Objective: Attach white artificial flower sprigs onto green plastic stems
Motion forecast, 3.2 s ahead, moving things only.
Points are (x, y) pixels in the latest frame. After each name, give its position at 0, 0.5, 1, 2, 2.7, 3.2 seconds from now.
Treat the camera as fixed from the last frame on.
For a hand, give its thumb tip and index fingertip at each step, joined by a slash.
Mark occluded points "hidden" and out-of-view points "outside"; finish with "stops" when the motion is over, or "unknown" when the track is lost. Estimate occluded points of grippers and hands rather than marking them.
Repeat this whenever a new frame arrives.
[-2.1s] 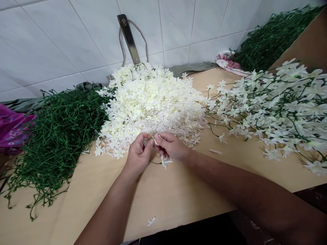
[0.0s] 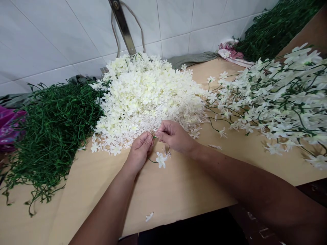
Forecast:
small white artificial flower sprig: (156, 134) (153, 135) (150, 137) (153, 134) (151, 136) (155, 133)
right hand: (155, 134)/(161, 136) (156, 135)/(160, 139) (153, 136)/(158, 143) (153, 136)/(155, 136) (155, 137)/(157, 141) (155, 134)/(155, 135)

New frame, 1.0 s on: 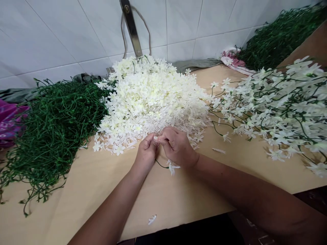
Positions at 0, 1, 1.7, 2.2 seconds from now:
right hand: (160, 137)/(164, 144) (159, 138)/(161, 137) (161, 138)/(162, 142) (162, 136)/(161, 136)

